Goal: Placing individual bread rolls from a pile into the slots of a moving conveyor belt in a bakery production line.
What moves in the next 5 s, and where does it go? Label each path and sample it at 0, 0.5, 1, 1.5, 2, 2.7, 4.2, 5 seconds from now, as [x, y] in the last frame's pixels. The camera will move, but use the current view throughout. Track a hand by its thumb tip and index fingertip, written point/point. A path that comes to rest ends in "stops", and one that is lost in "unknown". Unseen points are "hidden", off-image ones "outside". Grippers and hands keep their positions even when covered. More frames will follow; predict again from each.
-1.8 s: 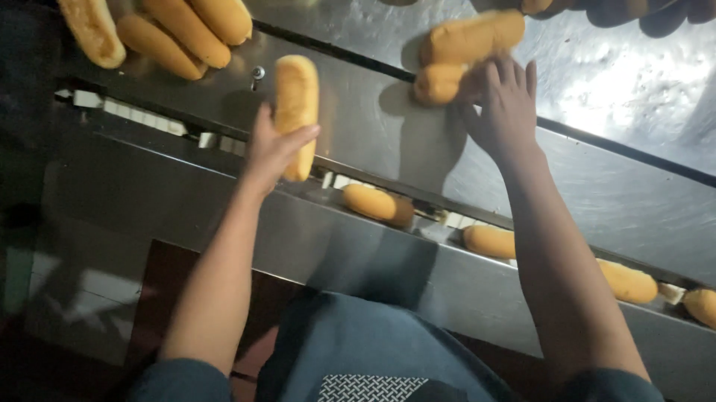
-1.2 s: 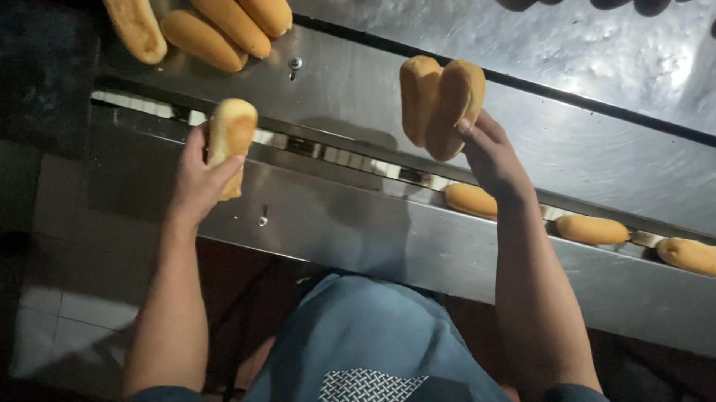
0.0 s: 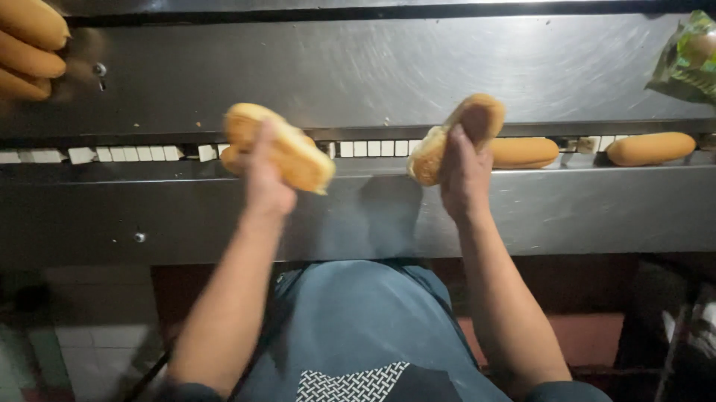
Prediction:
golden bread roll: [456, 140] [435, 159] [453, 146] [453, 146] [453, 146] hidden hidden hidden
golden bread roll: [280, 147] [185, 171] [268, 156] [319, 155] [319, 155] [319, 155] hidden hidden
golden bread roll: hidden hidden [81, 33] [89, 45] [129, 160] [253, 156] stops
golden bread roll: hidden hidden hidden [305, 18] [289, 152] [366, 160] [366, 160] hidden
golden bread roll: hidden hidden hidden hidden hidden hidden [431, 44] [377, 213]
golden bread roll: hidden hidden hidden hidden hidden hidden [179, 94] [293, 203]
golden bread roll: hidden hidden hidden hidden hidden hidden [245, 105] [332, 258]
left hand: [273, 121]/[270, 124] [188, 156]/[164, 137] [299, 168]/[280, 128] [125, 81]/[82, 62] [112, 168]/[114, 146] [236, 29]/outside [241, 112]/[251, 91] [319, 157]/[321, 123]
right hand: [452, 143]/[452, 122] [441, 160]/[445, 135] [335, 83]/[337, 57] [302, 44]/[323, 13] [300, 179]/[293, 140] [360, 17]/outside [423, 76]/[430, 43] [397, 176]/[383, 133]

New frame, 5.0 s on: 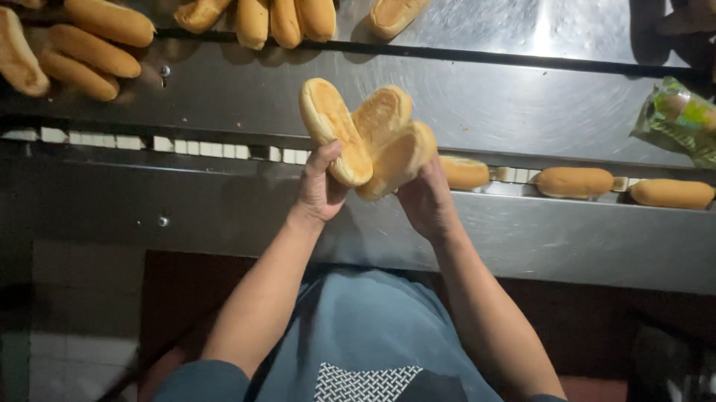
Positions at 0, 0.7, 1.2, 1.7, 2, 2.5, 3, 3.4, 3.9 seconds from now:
golden bread roll: [397, 160] [399, 161] [589, 124] [589, 124] [589, 124] [589, 124] [589, 124] hidden hidden
golden bread roll: [336, 131] [254, 113] [354, 137] [332, 150] [430, 139] stops
golden bread roll: [380, 117] [305, 121] [467, 125] [403, 147] [471, 79] stops
golden bread roll: hidden hidden hidden [205, 43] [205, 43] [235, 92] [237, 153] [284, 151] [353, 145]
golden bread roll: [397, 13] [397, 13] [397, 13] [397, 13] [397, 13] [409, 23] [345, 160] [387, 161] hidden
left hand: [343, 142]/[346, 119] [266, 148]/[261, 111] [331, 175]/[321, 155] [323, 176]/[327, 153] [297, 105]/[288, 70] [270, 119]/[260, 91] [269, 177]/[268, 146] [327, 158]/[320, 132] [303, 66]/[296, 22]
right hand: [410, 161]/[399, 129] [386, 184]/[404, 139] [413, 173]/[425, 139] [409, 184]/[414, 157] [437, 81]/[439, 42] [410, 51]/[414, 32] [359, 186]/[355, 152] [389, 166]/[396, 142] [319, 47]/outside

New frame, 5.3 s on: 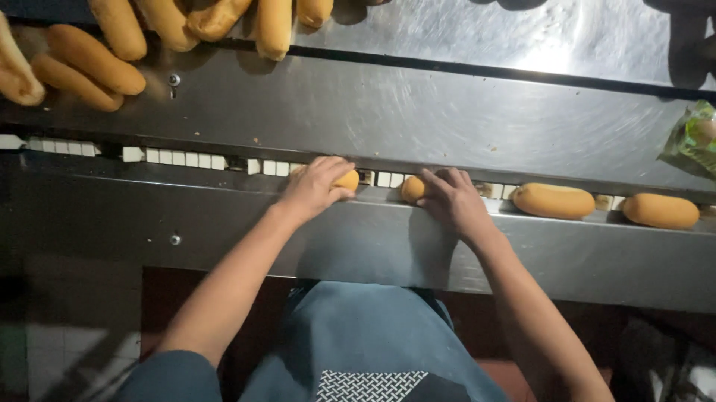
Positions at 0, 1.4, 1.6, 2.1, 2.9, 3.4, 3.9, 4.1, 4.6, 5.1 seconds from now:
golden bread roll: [330, 178] [489, 211] [489, 211] [489, 211] [489, 211] hidden hidden hidden hidden hidden
golden bread roll: [425, 189] [602, 220] [602, 220] [602, 220] [602, 220] hidden hidden hidden hidden hidden
golden bread roll: [274, 28] [262, 180] [295, 176] [487, 179] stops
golden bread roll: [315, 11] [370, 190] [387, 186] [586, 185] [586, 185] [586, 185] [586, 185] [586, 185] [586, 185] hidden
golden bread roll: hidden hidden hidden hidden [473, 2] [326, 154] [188, 167] [238, 166] [429, 180] [492, 182]
golden bread roll: hidden hidden hidden hidden [542, 17] [371, 146] [311, 166] [324, 183] [523, 195] [604, 189]
left hand: [351, 196]/[355, 168] [243, 193]/[259, 166] [274, 182]/[292, 163] [436, 17]/outside [438, 34]/[433, 21] [372, 153]/[362, 128] [196, 148]/[184, 129] [260, 184]/[253, 148] [445, 197]/[459, 176] [303, 121]/[302, 84]
right hand: [422, 204]/[423, 173] [396, 203]/[375, 174] [412, 206]/[396, 177] [535, 18]/outside [522, 68]/[528, 18] [403, 163]/[378, 133] [320, 185]/[332, 147] [338, 200]/[332, 161] [520, 215]/[533, 182] [431, 107]/[432, 80]

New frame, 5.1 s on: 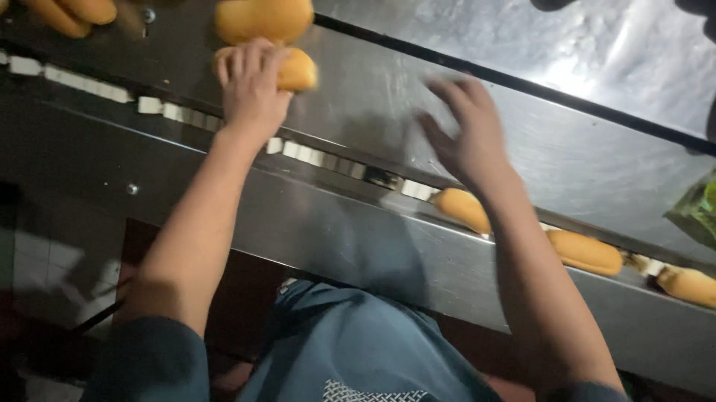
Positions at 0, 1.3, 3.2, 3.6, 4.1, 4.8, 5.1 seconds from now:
golden bread roll: [268, 67] [513, 222] hidden hidden hidden hidden hidden
golden bread roll: hidden hidden outside [372, 152] [612, 331] stops
golden bread roll: hidden hidden hidden outside [200, 92] [480, 209] [400, 211]
golden bread roll: hidden hidden hidden [165, 48] [115, 156] [334, 250] [279, 227]
golden bread roll: hidden hidden hidden [239, 12] [259, 101] [316, 257] [270, 238]
left hand: [285, 94]/[288, 53] [407, 13]/outside outside [234, 75]/[210, 42] [195, 120]/[218, 78] [321, 204]/[318, 182] [238, 179]/[238, 161]
right hand: [419, 112]/[425, 81] outside outside [368, 176]/[384, 139] [343, 138]/[380, 81] [466, 181]/[475, 172] [384, 209]/[393, 168]

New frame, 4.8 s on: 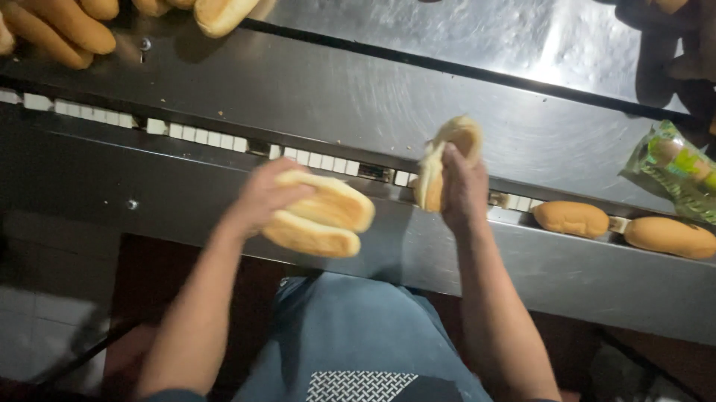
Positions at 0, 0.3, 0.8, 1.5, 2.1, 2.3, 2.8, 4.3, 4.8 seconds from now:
golden bread roll: [447, 162] [381, 178] [476, 211] [476, 211] [476, 211] [476, 211] [476, 211] hidden hidden
golden bread roll: [324, 201] [274, 174] [383, 198] [285, 161] [329, 126] [329, 126] [329, 126] [329, 126] hidden
golden bread roll: [311, 236] [267, 216] [428, 214] [392, 182] [458, 187] [458, 187] [458, 187] hidden hidden
golden bread roll: [226, 15] [226, 15] hidden hidden [241, 2] [247, 40] [194, 149] [381, 180] [381, 180]
golden bread roll: hidden hidden hidden hidden hidden [382, 15] [311, 164] [464, 199] [464, 199]
golden bread roll: hidden hidden hidden hidden hidden hidden hidden [100, 122] [228, 139]
golden bread roll: hidden hidden hidden hidden hidden hidden [375, 43] [234, 148] [309, 147]
left hand: [311, 188]/[306, 170] [233, 169]/[232, 154] [356, 192]/[347, 166] [278, 170]/[296, 158] [250, 30]/outside [252, 70]/[238, 42] [189, 149]/[191, 131] [151, 149]/[154, 118] [252, 157]/[251, 130]
right hand: [438, 152]/[445, 145] [369, 194]/[372, 153] [423, 199]/[423, 186] [390, 195]/[388, 173] unknown

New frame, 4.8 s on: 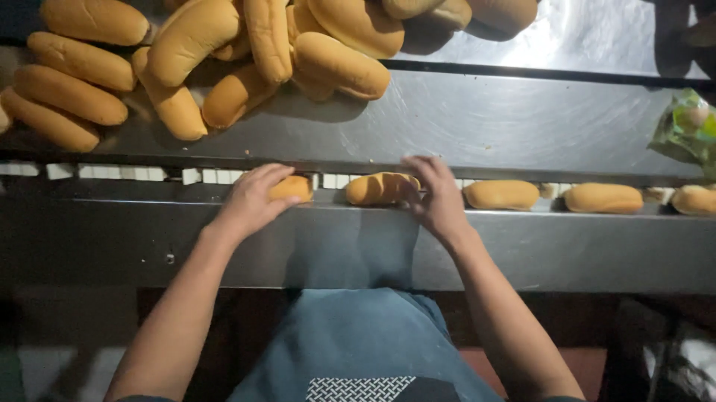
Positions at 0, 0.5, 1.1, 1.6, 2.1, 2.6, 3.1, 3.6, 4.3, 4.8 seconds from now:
golden bread roll: [285, 189] [551, 193] [551, 193] [551, 193] [551, 193] [551, 193] [551, 193] hidden hidden hidden
golden bread roll: [383, 189] [536, 224] [536, 224] [536, 224] [536, 224] [536, 224] hidden hidden hidden hidden
golden bread roll: [341, 65] [363, 56] [437, 159] [310, 221] [448, 238] [448, 238] [448, 238] [448, 238] [448, 238] hidden
golden bread roll: hidden hidden [263, 177] [193, 223] [313, 146] stops
golden bread roll: hidden hidden hidden [290, 52] [290, 52] [212, 118] [166, 196] [217, 185] [292, 177] [292, 177]
golden bread roll: hidden hidden hidden hidden hidden outside [395, 123] [329, 196] [453, 185] [453, 185]
golden bread roll: [238, 95] [238, 95] [238, 95] [238, 95] [238, 95] [238, 95] [238, 95] [238, 95] [259, 101] [148, 217]
left hand: [295, 196]/[289, 169] [313, 87]/[282, 69] [249, 127]/[250, 124] [258, 195]/[233, 159] [310, 138]/[283, 116] [228, 140]/[202, 117] [169, 214]/[175, 176] [216, 197]/[222, 169] [263, 124]/[247, 95] [169, 226]/[136, 203]
right hand: [406, 189]/[399, 160] [372, 101]/[372, 57] [433, 159]/[426, 138] [342, 210]/[332, 173] [355, 119]/[359, 80] [410, 19]/outside [412, 123]/[414, 107] [353, 205]/[347, 182] [296, 105]/[283, 65] [196, 129]/[188, 107]

